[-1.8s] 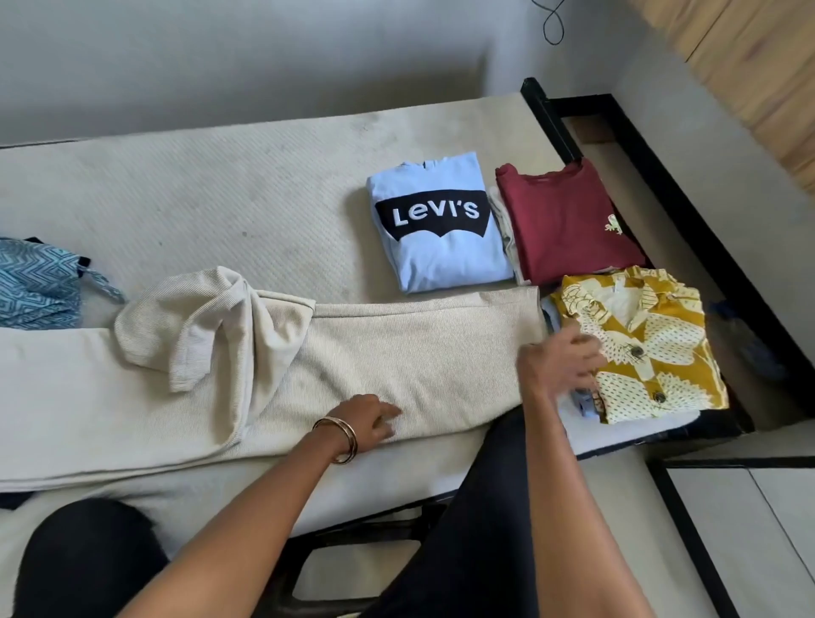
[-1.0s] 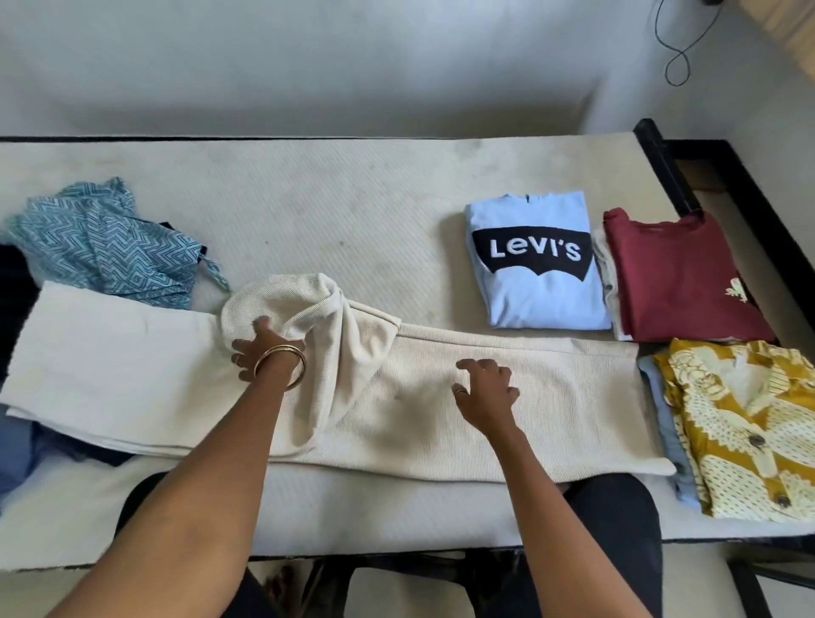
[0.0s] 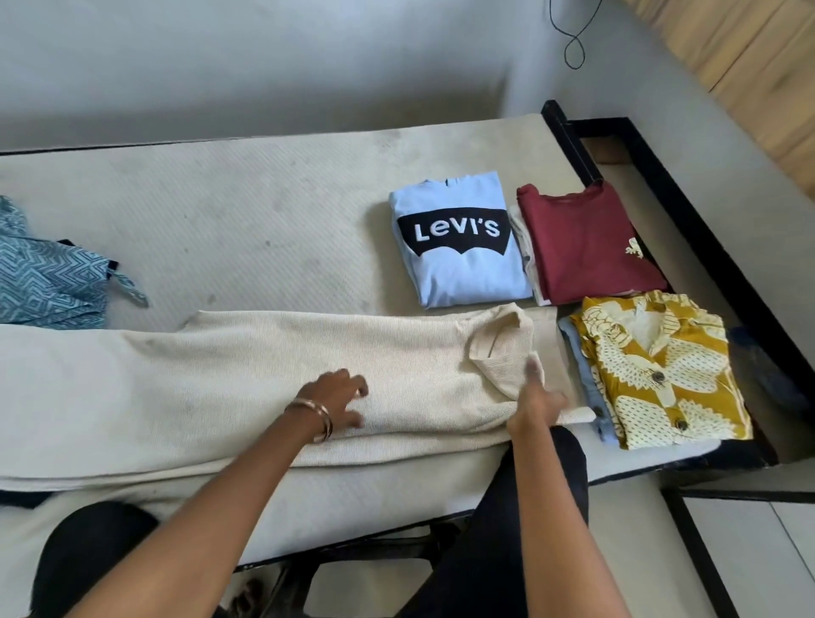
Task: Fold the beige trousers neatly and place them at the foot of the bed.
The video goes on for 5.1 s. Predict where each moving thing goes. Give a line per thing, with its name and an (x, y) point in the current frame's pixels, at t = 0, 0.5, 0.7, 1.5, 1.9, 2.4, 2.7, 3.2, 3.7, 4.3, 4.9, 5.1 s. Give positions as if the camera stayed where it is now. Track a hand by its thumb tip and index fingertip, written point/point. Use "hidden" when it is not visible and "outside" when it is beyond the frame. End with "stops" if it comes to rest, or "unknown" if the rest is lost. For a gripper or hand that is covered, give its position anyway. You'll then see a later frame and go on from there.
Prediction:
beige trousers: (274, 389) (305, 382) (302, 384) (271, 390) (299, 392) (305, 390) (283, 389) (198, 386) (135, 398) (134, 387) (154, 362) (169, 232)
left hand: (363, 425)/(364, 390) (380, 431)/(387, 426) (382, 438)/(385, 440) (346, 481)/(371, 437) (402, 454)/(429, 422) (408, 446)/(439, 416) (425, 407)/(426, 372) (189, 337)/(200, 331) outside outside (4, 243)/outside (42, 136)/(32, 106)
right hand: (511, 367)/(545, 385) (585, 404)/(616, 410) (580, 406)/(608, 397) (444, 411)/(444, 403) (475, 424)/(480, 432) (503, 392)/(518, 396) (487, 358)/(504, 344) (288, 378)/(252, 365) (187, 403)/(179, 383) (200, 402)/(192, 386) (190, 283)/(207, 263) (204, 160)/(229, 130)

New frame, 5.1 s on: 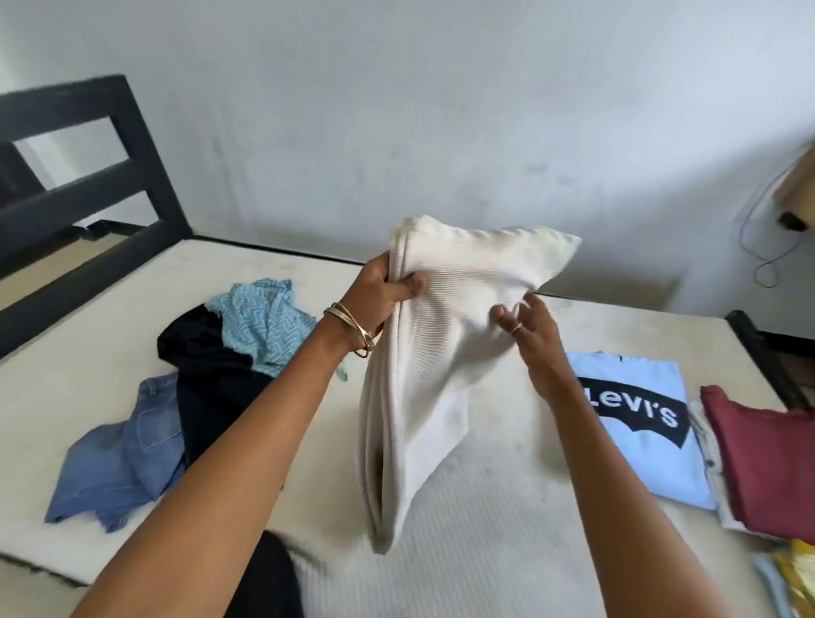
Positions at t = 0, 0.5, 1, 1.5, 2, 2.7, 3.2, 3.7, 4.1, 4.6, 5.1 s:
beige trousers: (436, 344) (508, 324) (498, 392) (472, 492) (470, 503) (476, 510) (478, 510) (476, 510) (476, 509) (477, 523) (470, 477)
left hand: (431, 283)/(431, 267) (472, 222)/(474, 201) (429, 409)/(444, 391) (394, 598)/(432, 555) (417, 566)/(388, 545) (425, 575)/(395, 570) (412, 570)/(390, 521) (383, 593)/(452, 575) (396, 601)/(448, 574) (420, 571)/(417, 577) (436, 433)/(417, 432)
right hand: (492, 310)/(505, 293) (592, 236)/(579, 239) (547, 422)/(540, 419) outside/(508, 597) (503, 585)/(539, 577) (530, 598)/(557, 597) (532, 591)/(561, 577) outside/(522, 584) outside/(521, 585) (541, 568)/(543, 600) (519, 436)/(521, 456)

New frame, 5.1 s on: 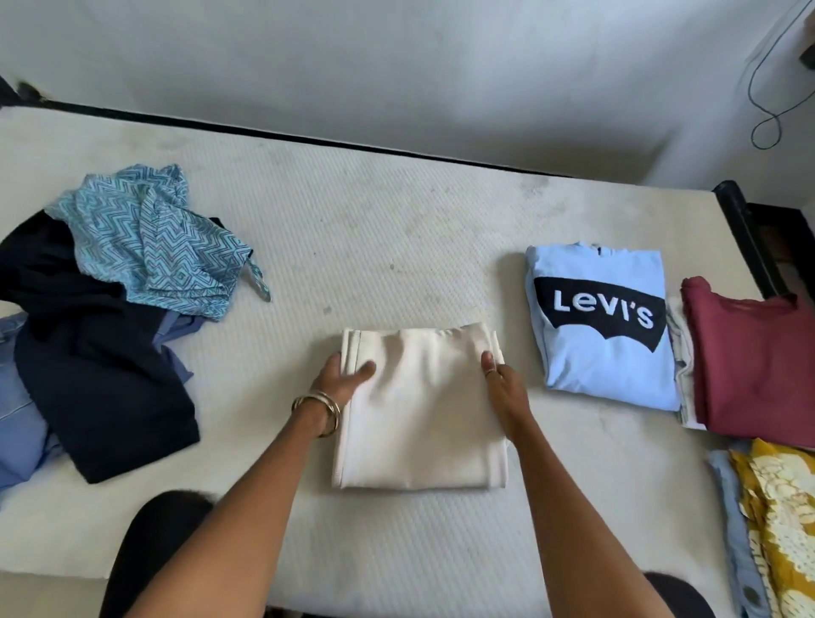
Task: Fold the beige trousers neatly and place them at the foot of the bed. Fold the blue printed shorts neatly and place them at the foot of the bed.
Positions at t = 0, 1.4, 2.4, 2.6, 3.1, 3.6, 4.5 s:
beige trousers: (420, 408) (691, 559) (556, 528) stops
black trousers: (92, 370) (92, 370) (92, 370) (92, 370) (63, 352) (26, 380) (341, 420)
left hand: (378, 365)/(358, 360) (582, 499)/(529, 449) (228, 413)/(239, 406) (94, 432)/(75, 433) (105, 417)/(93, 411) (172, 445)/(192, 448) (346, 498)/(361, 479)
right hand: (477, 358)/(479, 378) (707, 507)/(739, 509) (355, 411)/(328, 393) (255, 395)/(234, 383) (189, 390)/(203, 385) (141, 416)/(129, 405) (389, 405)/(393, 392)

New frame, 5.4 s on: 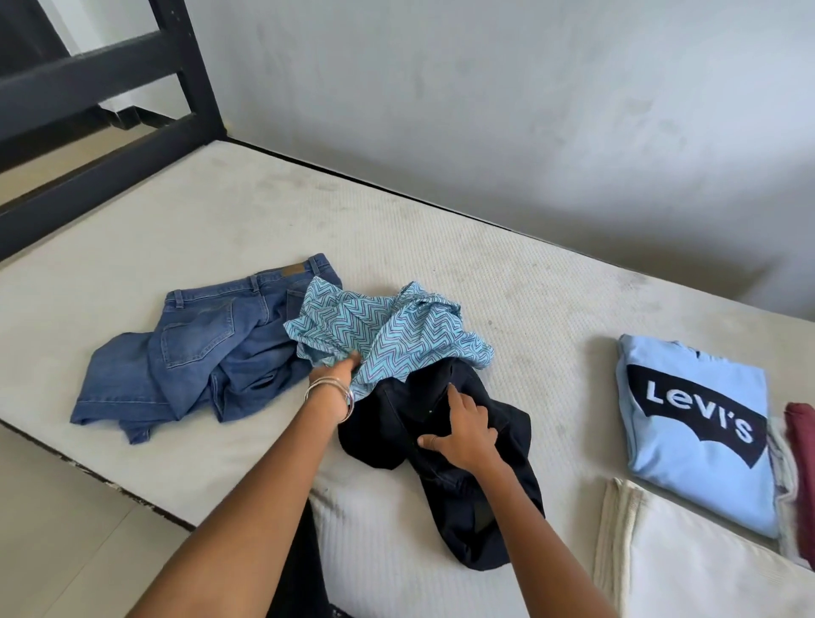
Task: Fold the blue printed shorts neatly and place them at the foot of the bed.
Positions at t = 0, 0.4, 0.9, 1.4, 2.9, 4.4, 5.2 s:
blue zigzag-print pants: (388, 331) (392, 302) (409, 170) (495, 285) (512, 338) (596, 315) (563, 312)
black trousers: (446, 452) (434, 421) hidden hidden hidden hidden hidden
left hand: (361, 350)/(345, 363) (346, 266)/(341, 267) (392, 33)/(452, 32) (593, 363)/(582, 306) (624, 295)/(630, 309) outside (668, 174)/(707, 183)
right hand: (413, 439)/(456, 382) (405, 387)/(412, 346) (400, 249)/(460, 195) (610, 260)/(604, 267) (597, 370)/(640, 300) outside outside

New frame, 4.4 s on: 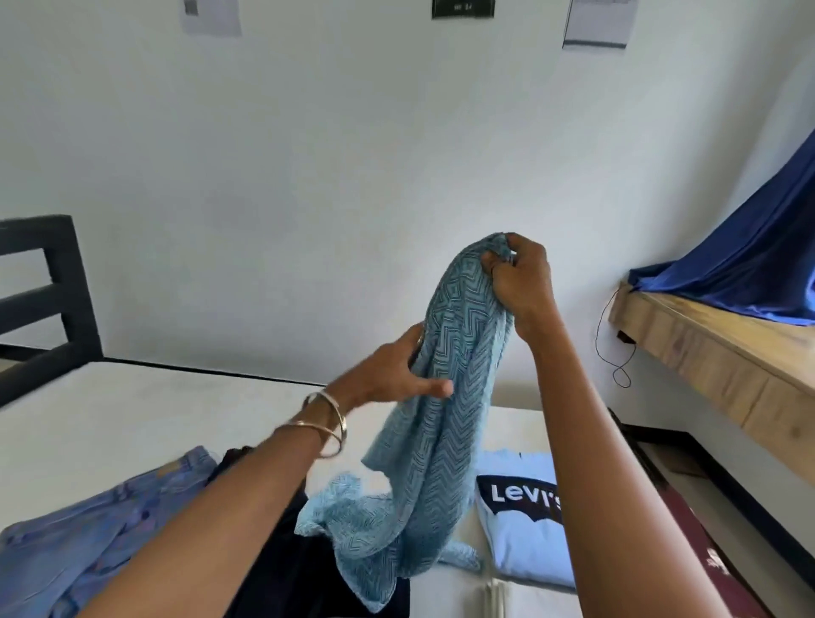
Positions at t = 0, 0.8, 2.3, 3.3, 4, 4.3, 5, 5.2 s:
blue zigzag-print pants: (433, 440) (413, 445) (391, 455) (401, 394) (387, 357) (419, 365) (433, 447) (429, 431)
left hand: (453, 387)/(440, 330) (381, 345)/(396, 347) (367, 314)/(353, 305) (424, 233)/(408, 218) (395, 182)/(388, 164) (327, 190)/(311, 186) (280, 340)/(278, 324) (252, 356)/(245, 333)
right hand: (483, 259)/(477, 258) (496, 311)/(499, 313) (424, 345)/(430, 326) (447, 403)/(453, 396) (402, 418)/(418, 430) (539, 387)/(540, 395) (530, 417)/(522, 408) (503, 435)/(497, 426)

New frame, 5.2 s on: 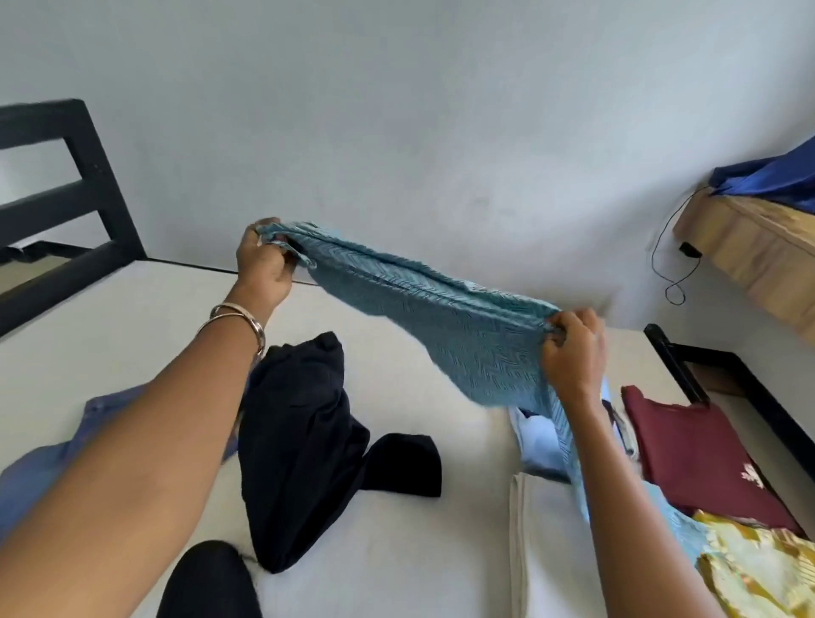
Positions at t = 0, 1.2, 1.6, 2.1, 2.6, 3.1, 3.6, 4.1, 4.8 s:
blue zigzag-print pants: (471, 338) (399, 475) (382, 469) (415, 468) (427, 460) (429, 481) (436, 486) (431, 484) (381, 454)
left hand: (283, 253)/(273, 227) (253, 464)/(210, 459) (488, 506)/(482, 482) (561, 481)/(540, 477) (608, 453)/(623, 431) outside (553, 594)/(563, 570) (558, 564)/(549, 560) (547, 525)/(547, 498)
right hand: (552, 346)/(545, 337) (468, 523)/(466, 534) (595, 542)/(632, 557) (649, 540)/(644, 541) (659, 523)/(660, 526) (622, 553)/(668, 568) (683, 617)/outside (582, 559)/(572, 572) (524, 497)/(504, 464)

